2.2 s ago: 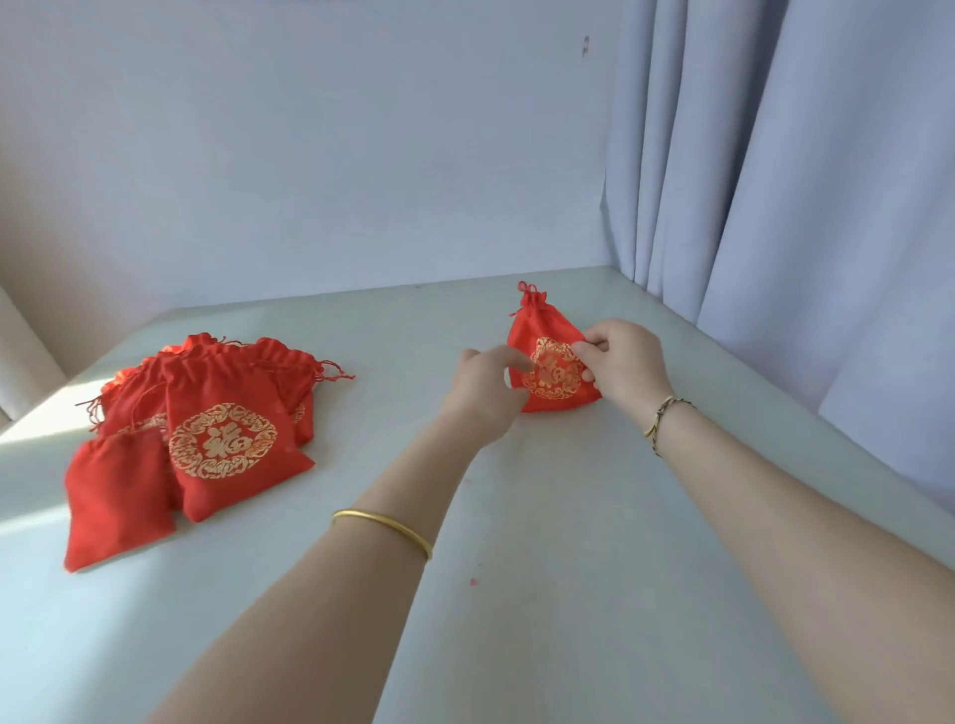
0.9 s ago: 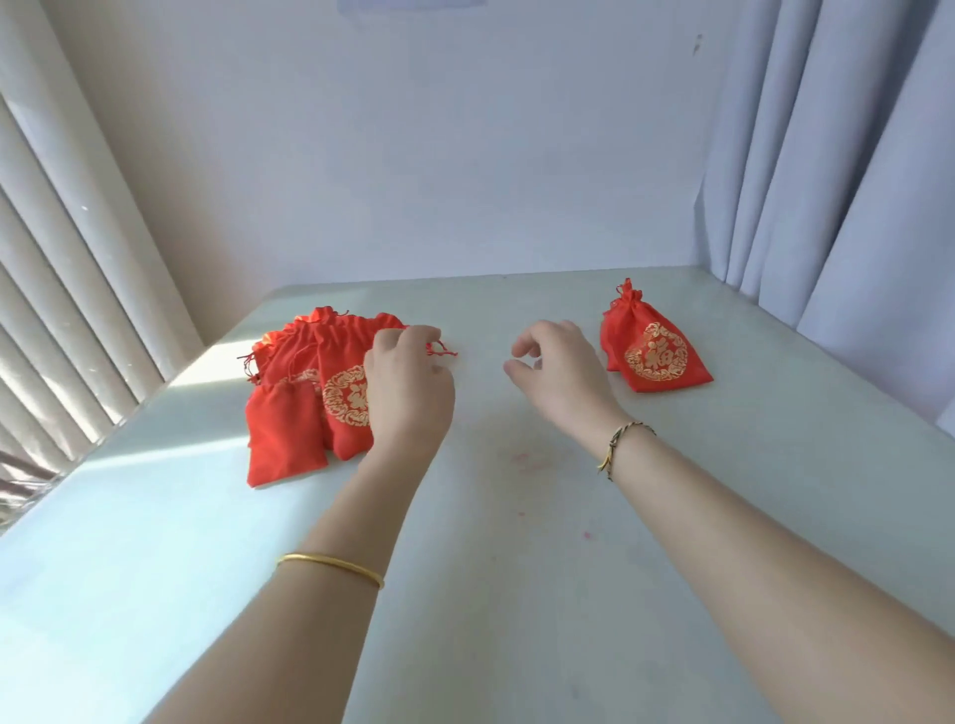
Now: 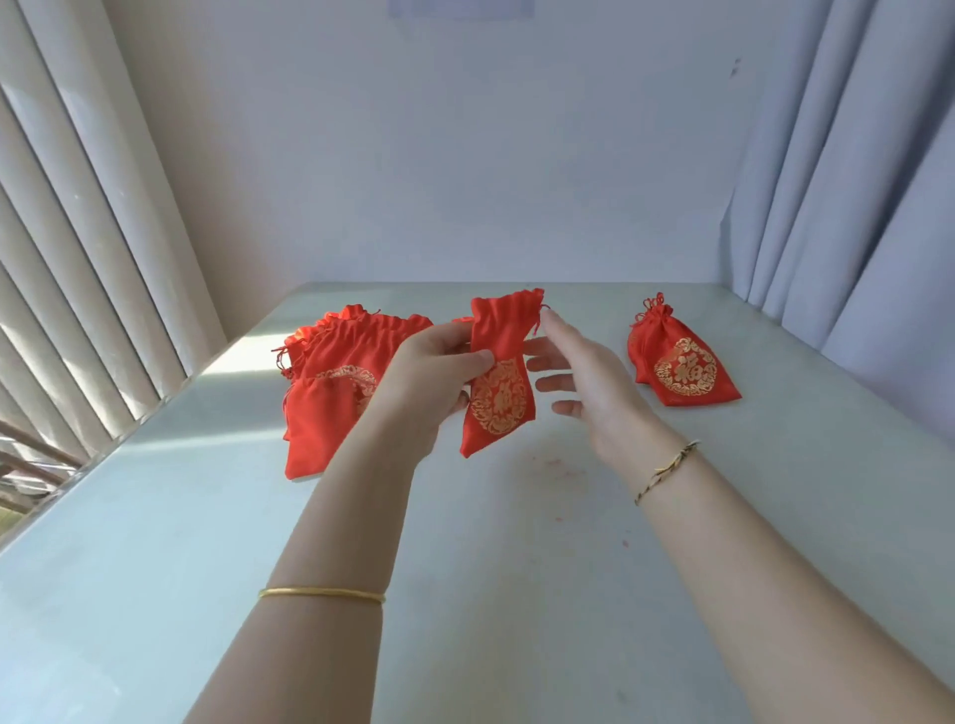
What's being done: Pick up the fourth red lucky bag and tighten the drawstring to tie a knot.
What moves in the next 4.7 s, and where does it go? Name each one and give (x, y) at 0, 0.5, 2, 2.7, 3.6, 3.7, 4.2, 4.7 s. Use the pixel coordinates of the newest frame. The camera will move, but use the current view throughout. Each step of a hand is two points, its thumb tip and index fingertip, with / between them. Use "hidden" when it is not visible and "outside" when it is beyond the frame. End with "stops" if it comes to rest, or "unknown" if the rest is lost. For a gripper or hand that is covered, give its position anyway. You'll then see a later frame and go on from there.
red drawstring bag with gold emblem: (500, 381) (511, 403) (499, 401) (509, 425) (508, 422) (511, 426) (506, 437) (510, 427)
left hand: (488, 357)/(503, 340) (512, 340)/(520, 344) (387, 319)/(427, 353) (547, 318)/(550, 319) (528, 330)/(528, 314) (535, 335)/(539, 315) (523, 309)/(552, 286) (501, 326)/(523, 319)
right hand: (544, 314)/(521, 350) (571, 321)/(543, 349) (620, 335)/(612, 339) (555, 242)/(537, 263) (542, 298)/(556, 371) (572, 272)/(549, 317) (530, 324)/(521, 335) (582, 288)/(599, 322)

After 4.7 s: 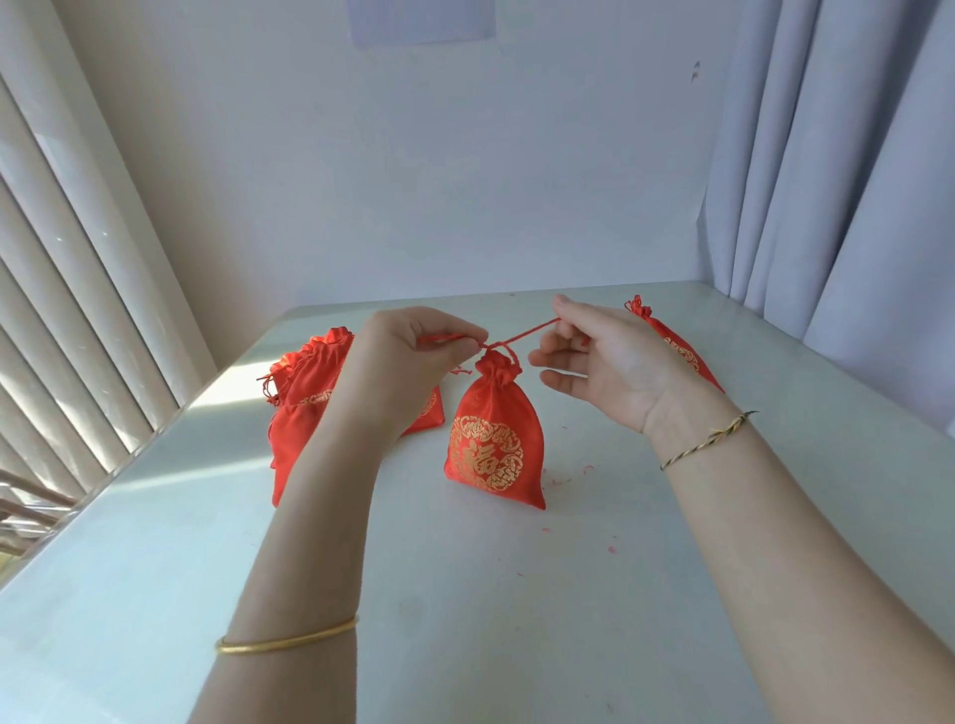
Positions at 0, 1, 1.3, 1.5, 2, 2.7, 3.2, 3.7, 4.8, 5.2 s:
red drawstring bag with gold emblem: (494, 439) (515, 462) (510, 460) (510, 461) (496, 457) (498, 452) (489, 429) (496, 422) (575, 420) (700, 365)
left hand: (472, 342)/(492, 333) (517, 355)/(518, 354) (489, 333)/(506, 352) (483, 333)/(494, 348) (465, 332)/(477, 342) (452, 326)/(483, 312) (495, 338)/(501, 329) (500, 347)/(503, 333) (546, 354)/(552, 359) (664, 413)/(675, 409)
right hand: (551, 298)/(568, 331) (509, 290)/(523, 329) (532, 315)/(506, 330) (500, 358)/(501, 342) (485, 355)/(477, 348) (496, 355)/(521, 361) (503, 350)/(525, 353) (502, 354)/(520, 358) (578, 428)/(596, 441) (703, 365)/(720, 357)

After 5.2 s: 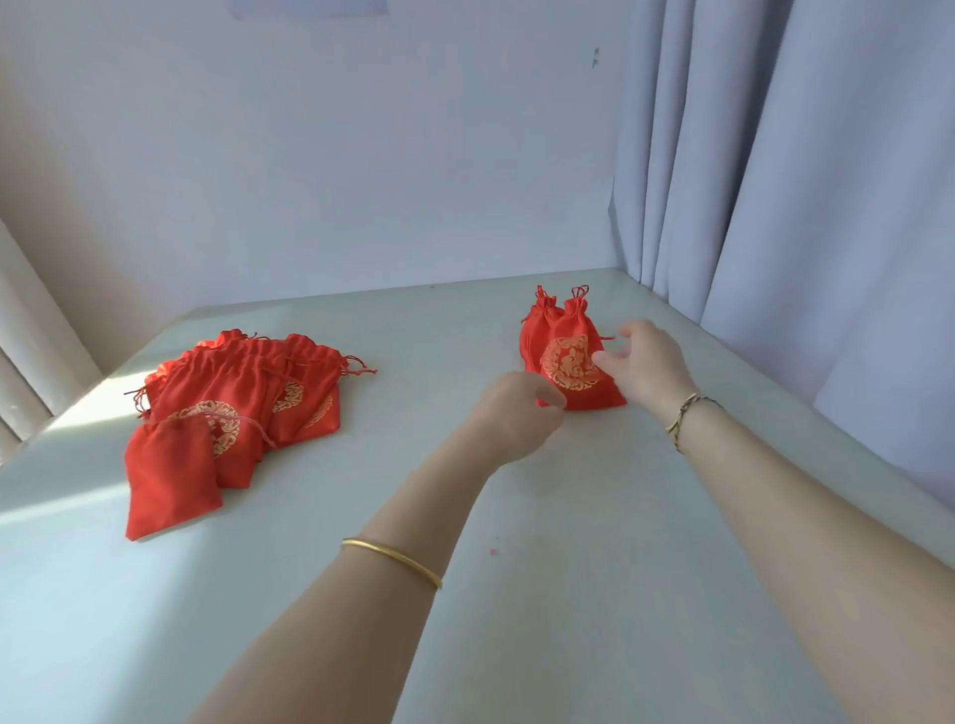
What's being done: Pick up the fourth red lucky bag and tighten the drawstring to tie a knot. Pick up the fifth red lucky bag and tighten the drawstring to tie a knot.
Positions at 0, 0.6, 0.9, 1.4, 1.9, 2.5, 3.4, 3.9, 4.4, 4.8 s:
red drawstring bag with gold emblem: (573, 358) (556, 334) (550, 336) (496, 347) stops
small plain red drawstring bag: (170, 476) (170, 476) (170, 476) (170, 476) (188, 475) (401, 441) (406, 423) (376, 445) (386, 455) (388, 444)
left hand: (554, 406)/(567, 400) (530, 404)/(537, 384) (502, 398)/(517, 381) (218, 402)/(257, 400) (162, 424)/(169, 417) (374, 406)/(379, 374) (302, 376)/(309, 408) (384, 360)/(402, 344) (418, 388)/(418, 391) (374, 350)/(399, 366)
right hand: (597, 354)/(616, 345) (580, 372)/(571, 353) (586, 375)/(573, 351) (325, 424)/(317, 401) (306, 439)/(299, 415) (408, 402)/(398, 402) (481, 366)/(477, 384) (419, 329)/(423, 360) (387, 328)/(379, 360) (428, 362)/(417, 338)

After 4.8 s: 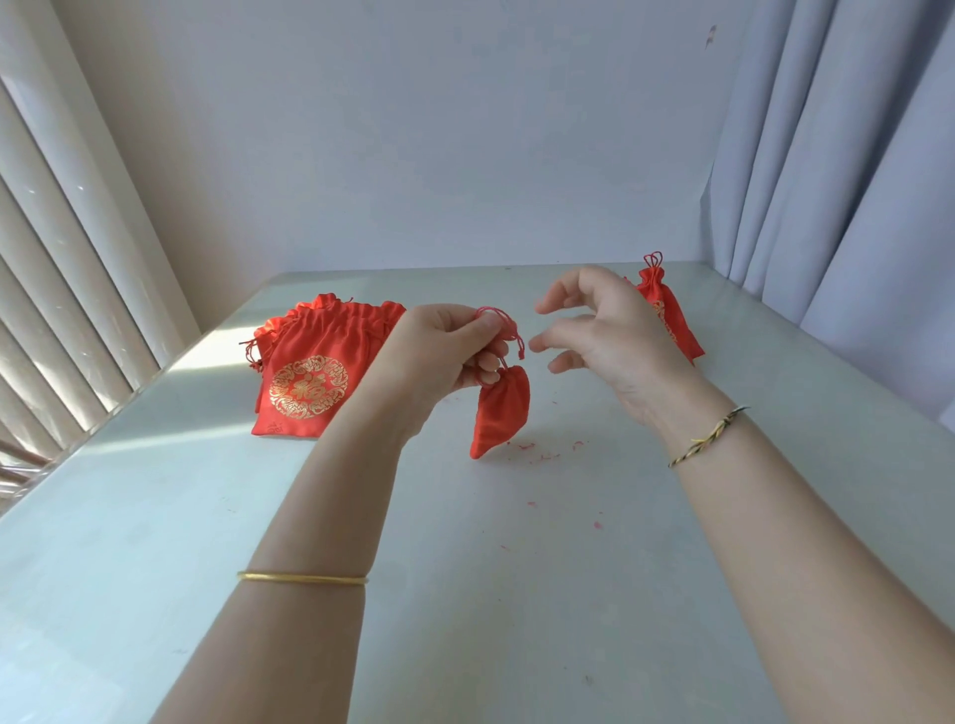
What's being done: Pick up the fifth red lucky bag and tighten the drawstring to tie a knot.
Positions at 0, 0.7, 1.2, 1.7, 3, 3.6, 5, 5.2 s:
left hand: (494, 317)/(516, 335) (482, 320)/(500, 324) (510, 361)/(529, 299) (495, 332)/(519, 270) (468, 302)/(476, 339) (514, 344)/(520, 363) (483, 342)/(483, 335) (495, 357)/(491, 317)
right hand: (546, 333)/(542, 308) (537, 311)/(523, 316) (543, 348)/(506, 329) (509, 359)/(495, 359) (558, 359)/(570, 370) (545, 328)/(508, 337) (495, 345)/(497, 354) (503, 345)/(500, 358)

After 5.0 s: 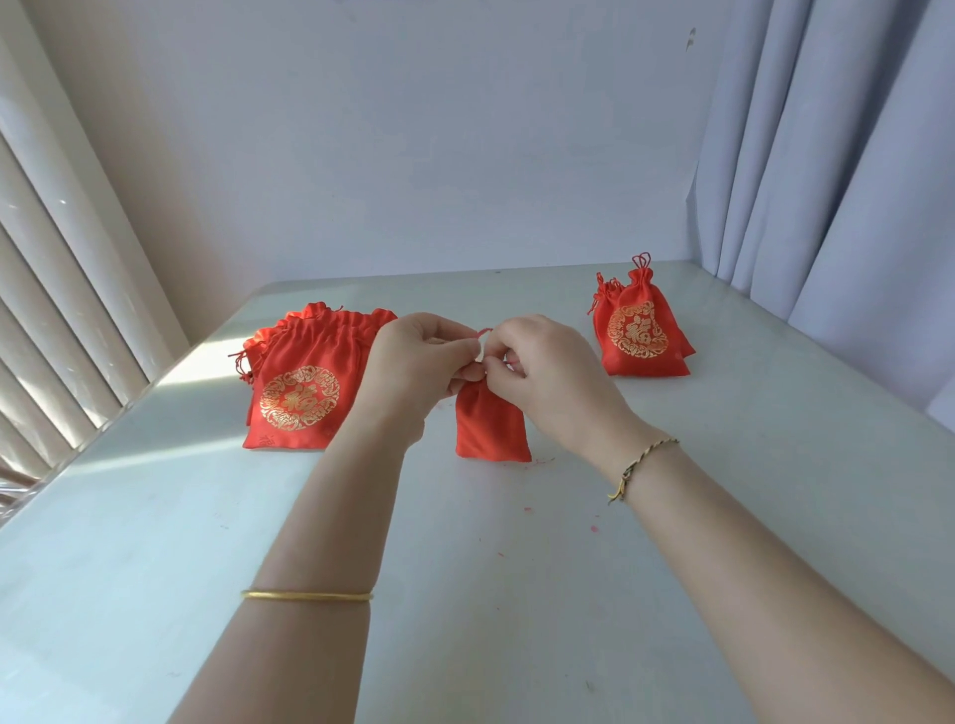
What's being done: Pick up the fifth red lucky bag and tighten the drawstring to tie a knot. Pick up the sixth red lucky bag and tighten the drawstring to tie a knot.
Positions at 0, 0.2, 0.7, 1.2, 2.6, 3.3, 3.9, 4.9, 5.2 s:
small plain red drawstring bag: (489, 422) (499, 418) (494, 399) (495, 394) (698, 358) (676, 351) (658, 353) stops
red drawstring bag with gold emblem: (303, 390) (303, 390) (303, 390) (303, 390) (303, 390) (303, 390) (319, 386) (487, 401) (489, 386)
left hand: (474, 349)/(474, 341) (487, 363)/(482, 323) (465, 329)/(500, 319) (504, 345)/(503, 338) (600, 335)/(602, 338) (553, 356)/(552, 353) (280, 354)/(257, 347) (446, 304)/(459, 319) (415, 296)/(440, 304)
right hand: (487, 352)/(489, 360) (494, 350)/(492, 364) (516, 339)/(511, 361) (503, 337)/(502, 349) (664, 370)/(673, 369) (652, 348)/(682, 320) (442, 384)/(453, 362) (529, 296)/(500, 323) (557, 299)/(526, 317)

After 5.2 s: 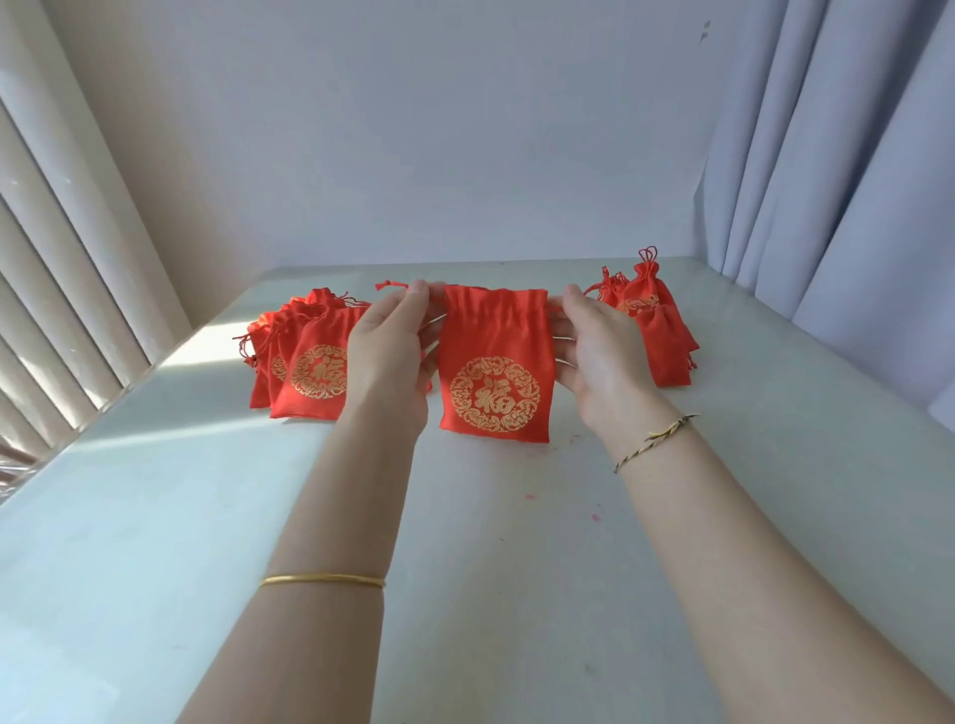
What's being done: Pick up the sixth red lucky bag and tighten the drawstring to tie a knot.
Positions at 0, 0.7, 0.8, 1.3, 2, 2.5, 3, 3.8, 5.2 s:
red drawstring bag with gold emblem: (495, 373) (503, 413) (501, 416) (502, 422) (493, 402) (493, 408) (502, 410) (513, 409) (512, 391)
left hand: (424, 282)/(449, 289) (504, 300)/(524, 319) (508, 308)/(526, 327) (528, 302)/(544, 343) (490, 291)/(515, 298) (498, 319)/(527, 295) (486, 298)/(524, 263) (497, 291)/(508, 287) (453, 273)/(438, 340)
right hand: (565, 289)/(534, 306) (542, 247)/(516, 282) (539, 236)/(513, 272) (520, 239)/(495, 296) (510, 284)/(528, 309) (513, 340)/(482, 327) (515, 310)/(489, 314) (512, 292)/(503, 314) (579, 280)/(584, 302)

